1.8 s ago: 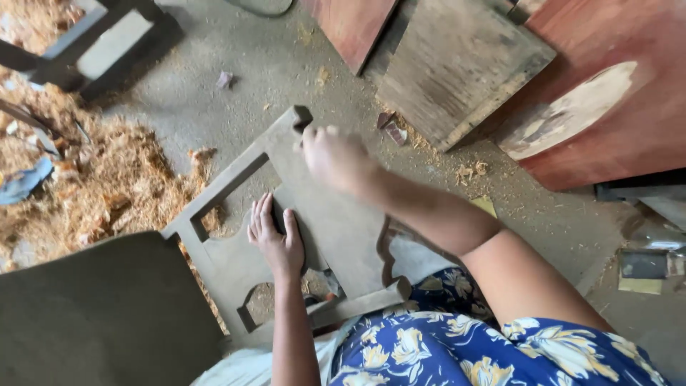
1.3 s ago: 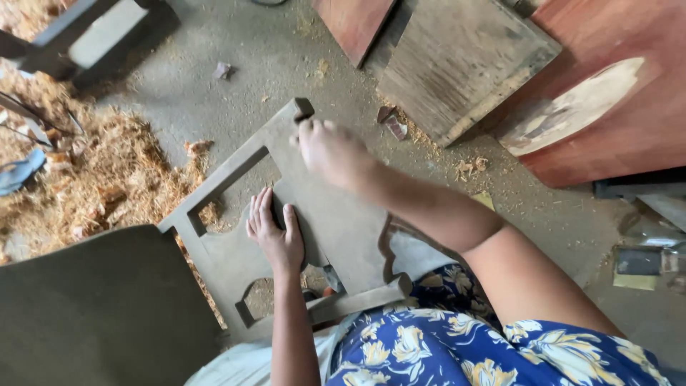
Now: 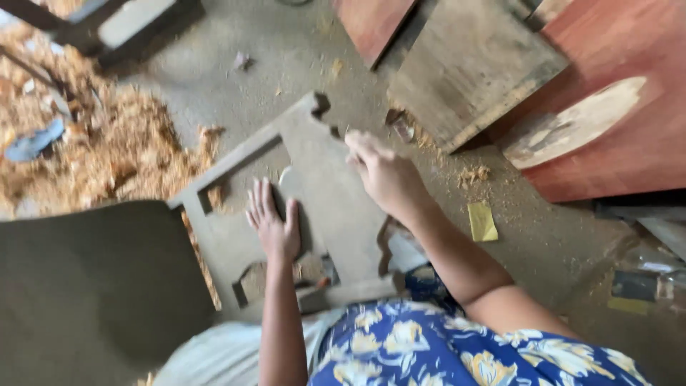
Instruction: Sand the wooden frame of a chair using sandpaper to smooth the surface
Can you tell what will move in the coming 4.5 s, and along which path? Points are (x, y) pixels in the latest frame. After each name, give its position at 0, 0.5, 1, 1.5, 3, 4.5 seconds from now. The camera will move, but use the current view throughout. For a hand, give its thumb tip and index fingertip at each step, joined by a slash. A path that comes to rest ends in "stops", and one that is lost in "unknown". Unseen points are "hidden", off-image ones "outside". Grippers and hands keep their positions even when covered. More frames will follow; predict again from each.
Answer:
small folded reddish-brown sandpaper: (355, 140) (368, 118) (393, 130) (314, 182) (322, 121) (318, 141)
left hand: (297, 201)/(268, 180) (252, 188)/(245, 184) (287, 181)/(257, 172) (332, 189)/(304, 166) (372, 163)/(320, 115) (369, 190)/(321, 142)
right hand: (350, 157)/(343, 140) (358, 142)/(359, 115) (391, 169)/(383, 138) (341, 220)/(312, 176) (376, 120)/(356, 117) (367, 111)/(353, 125)

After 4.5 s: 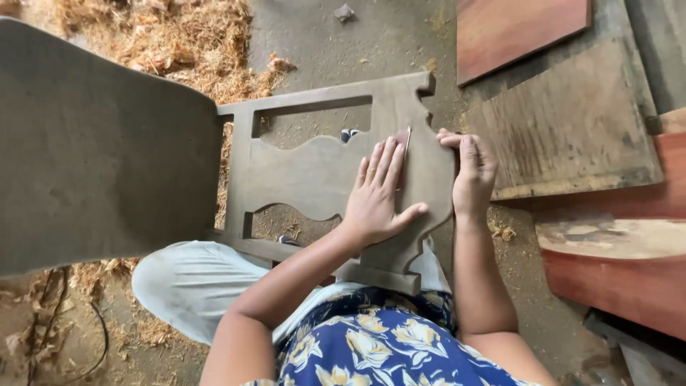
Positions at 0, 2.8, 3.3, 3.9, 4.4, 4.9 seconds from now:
small folded reddish-brown sandpaper: (400, 145) (389, 140) (414, 161) (397, 82) (392, 118) (401, 126)
left hand: (427, 212)/(401, 147) (420, 200)/(391, 135) (441, 219)/(416, 152) (428, 111)/(399, 74) (426, 159)/(394, 112) (423, 177)/(404, 124)

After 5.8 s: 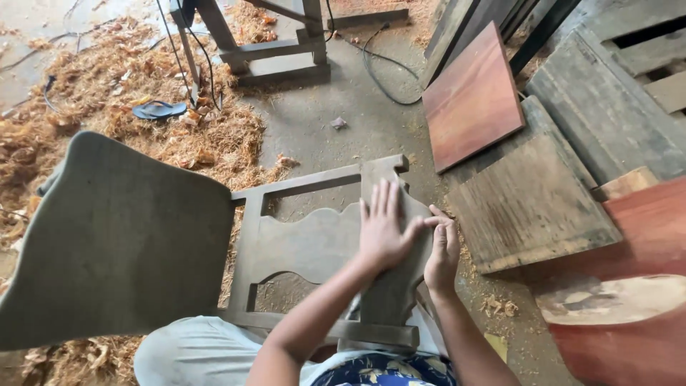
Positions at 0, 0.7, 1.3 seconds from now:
small folded reddish-brown sandpaper: (393, 192) (391, 202) (377, 163)
left hand: (425, 223)/(395, 184) (424, 251)/(394, 197) (405, 189)/(380, 159)

